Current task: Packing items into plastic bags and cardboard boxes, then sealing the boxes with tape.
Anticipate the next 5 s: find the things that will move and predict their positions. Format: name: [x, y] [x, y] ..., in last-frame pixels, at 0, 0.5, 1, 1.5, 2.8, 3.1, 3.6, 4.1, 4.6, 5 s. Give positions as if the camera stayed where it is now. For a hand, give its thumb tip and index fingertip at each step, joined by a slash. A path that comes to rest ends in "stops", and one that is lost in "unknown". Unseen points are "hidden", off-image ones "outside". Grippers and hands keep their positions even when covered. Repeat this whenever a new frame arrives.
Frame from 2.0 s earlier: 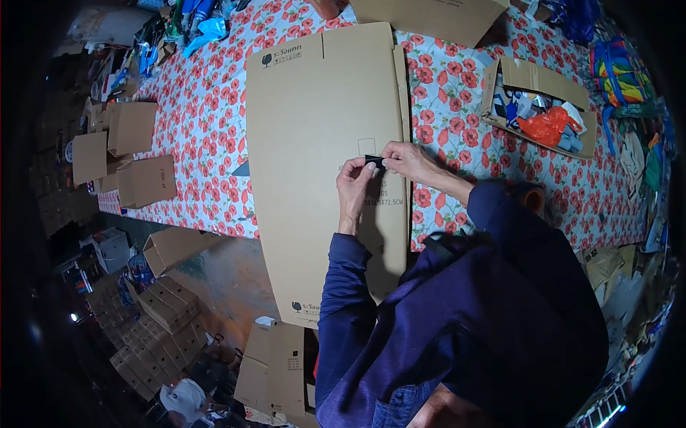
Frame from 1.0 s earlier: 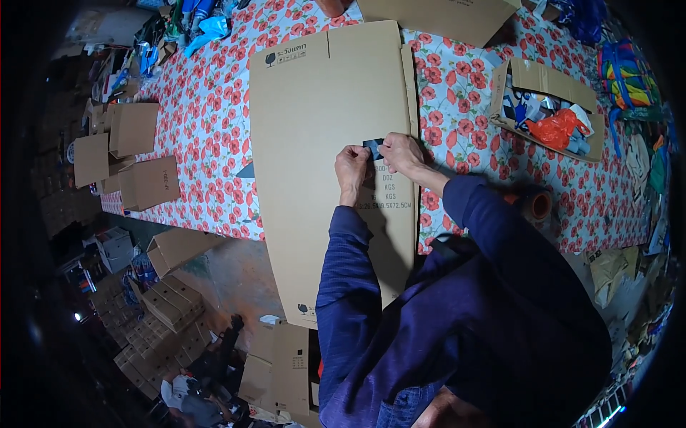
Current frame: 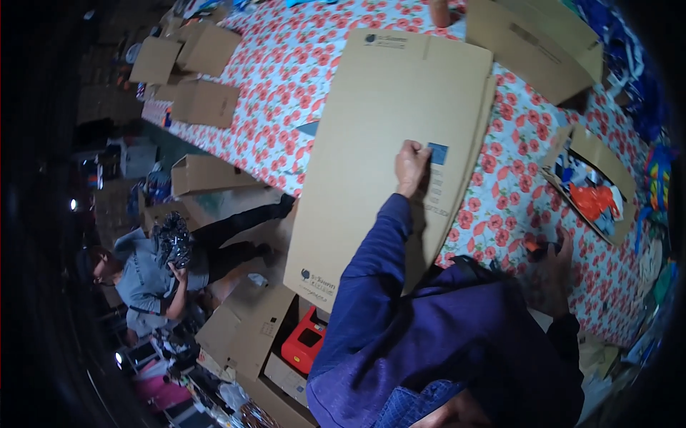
flattened cardboard carton with tree logo: [386, 166] [386, 166] [386, 166] [386, 166] [386, 166] [386, 166] [386, 166] [386, 166] [379, 177] [380, 187]
blue and orange tape dispenser: [542, 248] [541, 256] [491, 236] [476, 227] [464, 161] [464, 161] [487, 159] [526, 244] [544, 258] [544, 258]
left hand: [422, 151]/[414, 152] [404, 166]/[401, 162] [457, 209]/[466, 217] [442, 207]/[447, 211] [408, 148]/[403, 144] [436, 166]/[433, 149] [446, 168]/[433, 144] [431, 213]/[414, 190] [343, 291]/[334, 292] [334, 286]/[335, 283]
right hand: [541, 238]/[546, 221] [548, 257]/[555, 239] [499, 248]/[500, 216] [481, 247]/[475, 227] [471, 171]/[458, 162] [475, 172]/[461, 165] [466, 170]/[465, 169] [524, 244]/[525, 225] [437, 225]/[435, 220] [437, 214]/[438, 216]

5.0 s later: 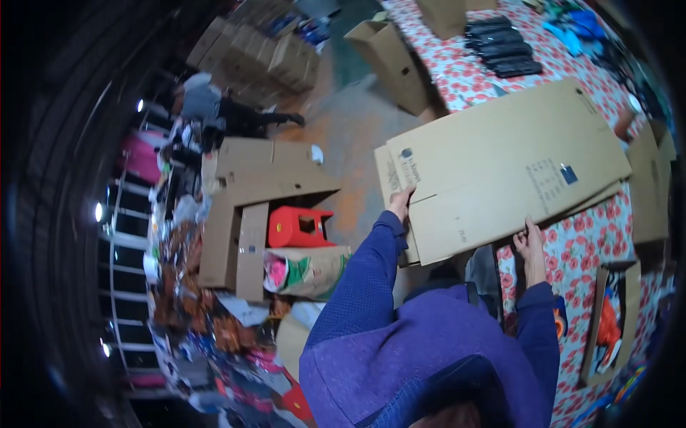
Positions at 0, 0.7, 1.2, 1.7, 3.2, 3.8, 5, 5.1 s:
flattened cardboard carton with tree logo: [502, 169] [313, 135] [254, 162] [282, 172] hidden hidden hidden hidden
dark blue-grey fabric swatch: [569, 174] [361, 107] [286, 157] [291, 192] hidden hidden hidden hidden
orange plastic bag: [608, 324] [608, 324] [608, 324] [608, 324] [627, 312] [628, 299] [606, 265] [606, 262]
left hand: [410, 187]/[408, 189] [256, 202]/[259, 197] [226, 190]/[225, 190] [286, 156]/[290, 149] [584, 254]/[590, 252] [618, 292]/[618, 290] [608, 297]/[611, 299] [606, 294]/[609, 297]
right hand: [525, 216]/[522, 220] [341, 184]/[343, 183] [351, 206]/[352, 207] [391, 236]/[391, 238] [620, 329]/[619, 327] [624, 318]/[623, 314] [603, 310]/[608, 306] [602, 309]/[607, 305]

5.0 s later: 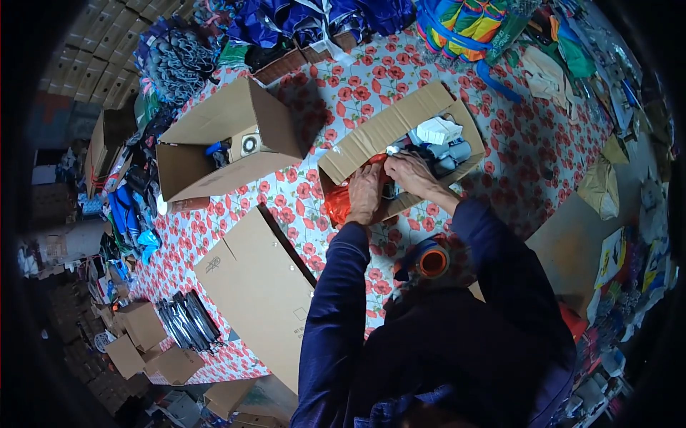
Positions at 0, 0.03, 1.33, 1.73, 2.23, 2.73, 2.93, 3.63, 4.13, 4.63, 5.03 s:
orange plastic bag: [345, 197] [343, 197] [321, 233] [343, 218] [363, 200] [382, 191] [385, 197] [351, 174] [367, 175] [387, 166] [373, 144]
left hand: [379, 172]/[379, 163] [377, 175]/[378, 166] [379, 179]/[376, 173] [374, 171]/[371, 166] [373, 194]/[372, 186] [385, 208]/[386, 194] [382, 210]/[383, 196] [361, 190]/[355, 179] [320, 196]/[314, 187] [348, 181]/[347, 164] [331, 178]/[323, 162]
right hand: [395, 170]/[388, 162] [395, 172]/[388, 164] [387, 169]/[382, 166] [399, 151]/[394, 146] [402, 152]/[397, 147] [411, 160]/[404, 156] [415, 169]/[409, 165] [425, 160]/[426, 143] [415, 159]/[412, 146] [424, 146]/[412, 135] [399, 152]/[386, 137]

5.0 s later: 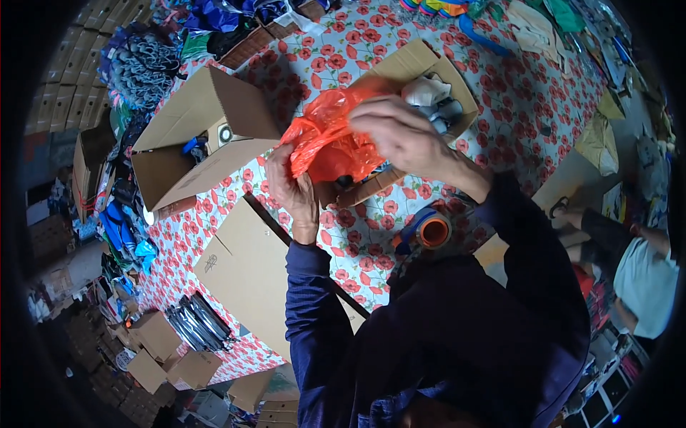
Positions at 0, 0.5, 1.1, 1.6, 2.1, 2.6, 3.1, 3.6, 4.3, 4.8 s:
orange plastic bag: [332, 137] [357, 163] [380, 139] [380, 143] [381, 144] [375, 155] [376, 152] [381, 156] [366, 158] [366, 158]
left hand: [315, 161]/[303, 145] [353, 192]/[345, 185] [380, 183]/[379, 169] [365, 162]/[362, 151] [378, 174]/[381, 166] [342, 178]/[339, 179] [349, 183]/[346, 185] [347, 170]/[345, 169] [352, 163]/[351, 158] [346, 170]/[342, 162]
right hand: [385, 124]/[368, 110] [376, 149]/[374, 144] [375, 165]/[366, 157] [387, 145]/[386, 143] [381, 141]/[374, 132] [389, 146]/[390, 145] [358, 159]/[359, 157] [370, 148]/[385, 156] [371, 152]/[370, 150] [378, 137]/[373, 135]

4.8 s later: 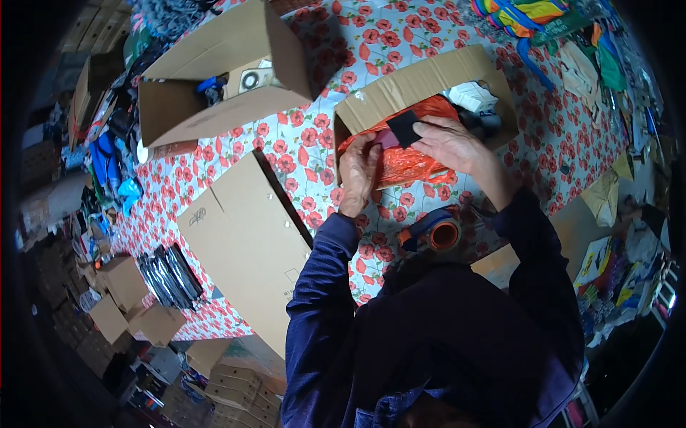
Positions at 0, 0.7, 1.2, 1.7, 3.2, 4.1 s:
dark grey fabric swatch: hidden [408, 160] [399, 156] [381, 181] [301, 253] [296, 269]
black-grey fabric swatch: [405, 128] [412, 158] [424, 140] [409, 164] [368, 267] [350, 241]
left hand: [377, 148]/[375, 139] [388, 169]/[394, 159] [386, 162]/[391, 158] [362, 192]/[363, 188] [295, 253]/[294, 254] [288, 277]/[285, 272]
right hand: [424, 125]/[417, 121] [425, 158]/[418, 158] [434, 143]/[430, 141] [418, 166]/[414, 160] [375, 269]/[375, 260] [356, 240]/[358, 236]

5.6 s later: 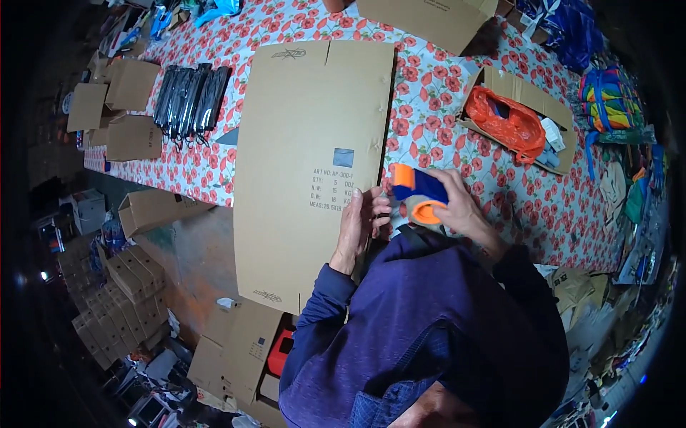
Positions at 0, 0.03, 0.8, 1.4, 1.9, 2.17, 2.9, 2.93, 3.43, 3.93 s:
blue and orange tape dispenser: [419, 192] [413, 193] [390, 191] [365, 164] [368, 163] [369, 161] [377, 153] [383, 152] [458, 184] [483, 182]
left hand: [366, 192]/[379, 193] [367, 191]/[380, 192] [357, 178]/[363, 182] [321, 153]/[323, 155] [322, 155]/[315, 150] [343, 158]/[339, 141] [350, 163]/[341, 146] [350, 163]/[341, 146] [376, 206]/[362, 180] [364, 263]/[346, 244]
right hand: [438, 203]/[433, 175] [434, 204]/[428, 176] [406, 214]/[391, 193] [380, 179]/[367, 169] [381, 174]/[371, 169] [382, 174]/[373, 170] [361, 168]/[361, 167] [361, 168]/[361, 166] [448, 189]/[442, 172] [361, 167]/[366, 168]

